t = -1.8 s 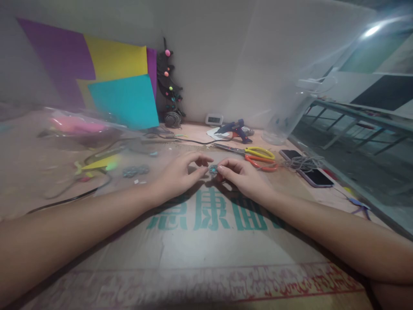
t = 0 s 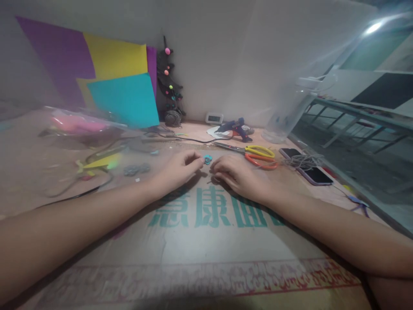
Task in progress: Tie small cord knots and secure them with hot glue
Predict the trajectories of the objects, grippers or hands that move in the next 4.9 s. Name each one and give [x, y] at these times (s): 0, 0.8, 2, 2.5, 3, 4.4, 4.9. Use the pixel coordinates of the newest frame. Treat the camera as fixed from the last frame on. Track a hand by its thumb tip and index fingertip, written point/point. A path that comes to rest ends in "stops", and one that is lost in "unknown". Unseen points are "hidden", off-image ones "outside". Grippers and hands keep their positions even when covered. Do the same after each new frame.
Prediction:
small teal cord knot: [208, 159] [213, 168] [213, 170] [209, 173] stops
long grey cord: [300, 161] [300, 161] [300, 161] [300, 161] [300, 161] [300, 161] [280, 180]
left hand: [207, 159]/[202, 168] [211, 167]/[207, 174] [214, 176]/[212, 174] [197, 154]/[198, 156] [210, 169]/[208, 172] [205, 160]/[202, 167] [208, 175]/[211, 171]
right hand: [216, 174]/[214, 177] [222, 165]/[214, 163] [218, 170]/[214, 170] [224, 163]/[216, 157] [219, 169]/[213, 167] [232, 161]/[222, 159] unknown

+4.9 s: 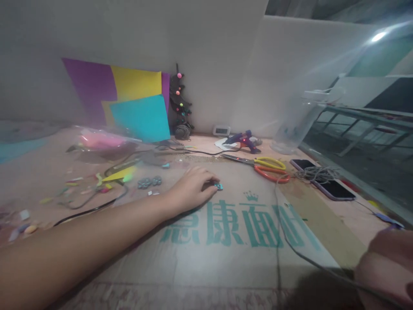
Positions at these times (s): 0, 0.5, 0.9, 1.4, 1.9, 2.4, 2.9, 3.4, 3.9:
small teal cord knot: [219, 186] [218, 188] [218, 186] [222, 184] [223, 184] [214, 168] stops
long grey cord: [295, 195] [275, 213] [253, 230] [252, 233] [251, 233] [254, 211] [262, 192] [256, 200] [251, 192]
left hand: [218, 188]/[221, 184] [219, 191]/[222, 188] [218, 186]/[219, 183] [220, 186]/[223, 174] [221, 183]/[218, 190] [212, 168]/[210, 175] stops

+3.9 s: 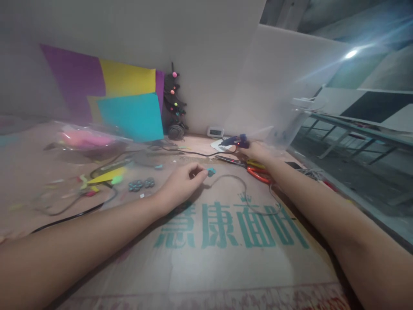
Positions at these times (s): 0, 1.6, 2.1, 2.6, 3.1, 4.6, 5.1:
dark blue hot glue gun: [237, 142] [246, 181] [246, 181] [247, 180] [247, 178] hidden [239, 142]
long grey cord: [245, 194] [248, 207] [248, 207] [248, 207] [248, 205] [246, 198] [245, 194]
right hand: [236, 149]/[239, 148] [238, 185]/[246, 186] [237, 186]/[251, 187] unknown

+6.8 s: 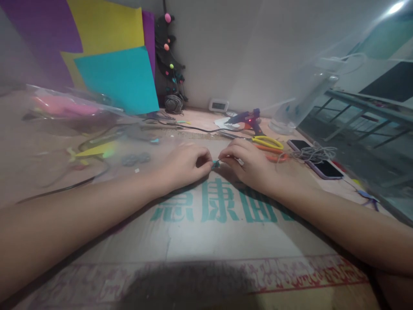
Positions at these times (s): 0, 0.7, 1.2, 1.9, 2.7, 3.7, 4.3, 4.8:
small teal cord knot: [216, 164] [215, 166] [217, 166] [215, 160] [216, 154] [217, 155] [219, 151] [218, 151]
left hand: [212, 164]/[209, 168] [209, 167]/[211, 168] [215, 167]/[210, 169] [212, 159]/[209, 163] [211, 153]/[208, 158] [214, 153]/[208, 158] [215, 154]/[216, 154] [212, 152]/[211, 156]
right hand: [226, 156]/[221, 161] [223, 159]/[219, 164] [223, 160]/[219, 165] [224, 157]/[222, 158] [219, 156]/[213, 150] [215, 157]/[212, 158] [220, 153]/[223, 155] [221, 152]/[219, 149]

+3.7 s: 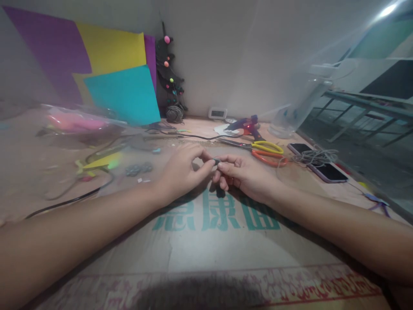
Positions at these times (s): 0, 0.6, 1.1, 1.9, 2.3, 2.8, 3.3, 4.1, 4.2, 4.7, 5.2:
left hand: [213, 161]/[208, 166] [214, 162]/[216, 161] [211, 160]/[211, 164] [214, 165]/[212, 169] [212, 163]/[211, 167] [214, 161]/[212, 166] [214, 160]/[214, 163] [212, 160]/[210, 166] [212, 160]/[211, 165] [211, 158]/[210, 165] [215, 162]/[212, 168]
right hand: [214, 165]/[212, 165] [219, 161]/[223, 162] [220, 159]/[218, 157] [219, 162]/[221, 161] [223, 157]/[219, 157] [218, 159]/[220, 161] [219, 160]/[222, 162] [218, 161]/[210, 155] [220, 157]/[211, 155] [221, 155]/[216, 160] [218, 156]/[218, 161]

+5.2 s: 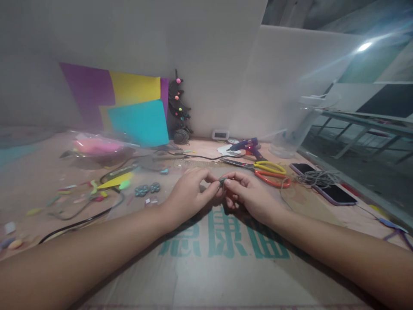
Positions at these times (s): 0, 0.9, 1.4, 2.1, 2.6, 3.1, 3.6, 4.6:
left hand: [219, 184]/[217, 190] [215, 175]/[219, 180] [221, 180]/[218, 186] [220, 182]/[218, 189] [215, 179]/[213, 185] [222, 183]/[219, 190] [219, 183]/[217, 190] [219, 180]/[215, 189]

